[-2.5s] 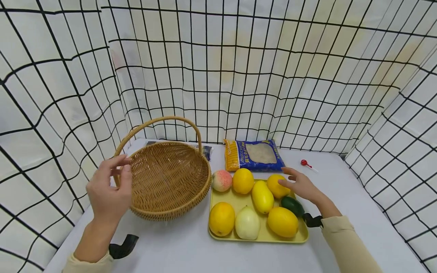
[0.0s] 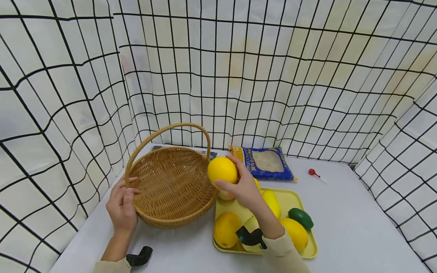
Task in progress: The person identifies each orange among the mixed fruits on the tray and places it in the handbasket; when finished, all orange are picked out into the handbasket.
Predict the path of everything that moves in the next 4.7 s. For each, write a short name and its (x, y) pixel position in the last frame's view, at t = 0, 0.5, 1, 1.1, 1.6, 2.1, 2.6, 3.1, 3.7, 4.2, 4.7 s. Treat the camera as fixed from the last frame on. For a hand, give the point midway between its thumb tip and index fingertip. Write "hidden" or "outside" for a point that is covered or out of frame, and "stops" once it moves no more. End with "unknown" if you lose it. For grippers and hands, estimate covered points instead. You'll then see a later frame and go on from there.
orange: (223, 172) (203, 179) (189, 193) (186, 196) (183, 207) (179, 214) (180, 192) stops
right hand: (214, 167) (194, 176) (178, 191) (175, 194) (170, 204) (171, 208) (176, 202) (194, 189) (214, 199) (215, 215) (214, 223)

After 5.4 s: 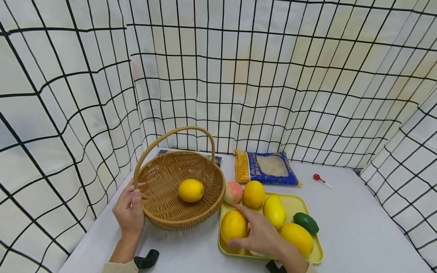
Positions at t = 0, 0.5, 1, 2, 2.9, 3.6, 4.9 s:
orange: (234, 227) (238, 212) (235, 187) (210, 188) (204, 199) (175, 206) (175, 206)
right hand: (222, 220) (225, 205) (224, 182) (201, 183) (193, 194) (195, 195) (236, 174)

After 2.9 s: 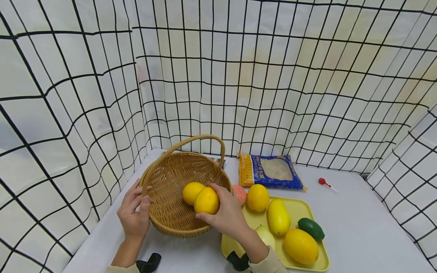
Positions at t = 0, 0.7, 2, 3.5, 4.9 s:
orange: (207, 202) (178, 209) stops
right hand: (196, 197) (198, 198) (240, 177) (246, 186) (245, 192)

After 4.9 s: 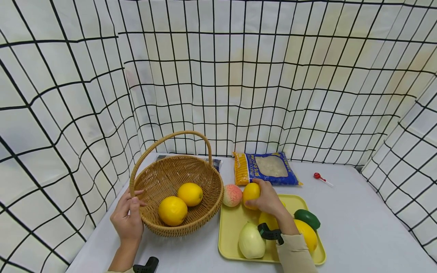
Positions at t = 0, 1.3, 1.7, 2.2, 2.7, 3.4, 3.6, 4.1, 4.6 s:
orange: (252, 196) (254, 187) (253, 184) (246, 180) (232, 181) (207, 186) (199, 187) (190, 193) (189, 200)
right hand: (240, 190) (244, 180) (243, 179) (236, 175) (225, 175) (200, 180) (192, 180) (183, 187) (181, 192)

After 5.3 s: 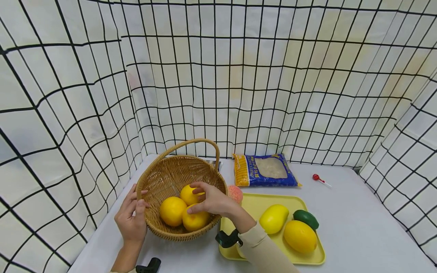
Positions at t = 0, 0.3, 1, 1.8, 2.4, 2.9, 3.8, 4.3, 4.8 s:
orange: (196, 218) (201, 208) stops
right hand: (182, 197) (182, 194) (189, 196) (215, 203) (249, 208) (272, 203) (288, 210) (285, 222) (281, 229)

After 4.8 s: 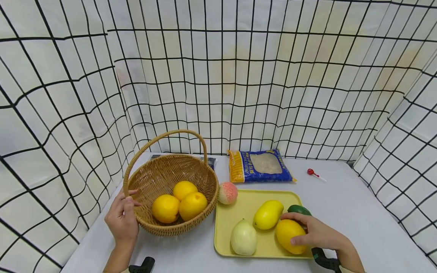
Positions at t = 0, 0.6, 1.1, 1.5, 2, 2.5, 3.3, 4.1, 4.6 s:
orange: (292, 236) (289, 233) (288, 223) (283, 216) (276, 205) (258, 199) (221, 191) (197, 185) (183, 181)
right hand: (276, 225) (274, 224) (274, 214) (272, 206) (268, 198) (251, 194) (215, 184) (190, 178) (175, 174)

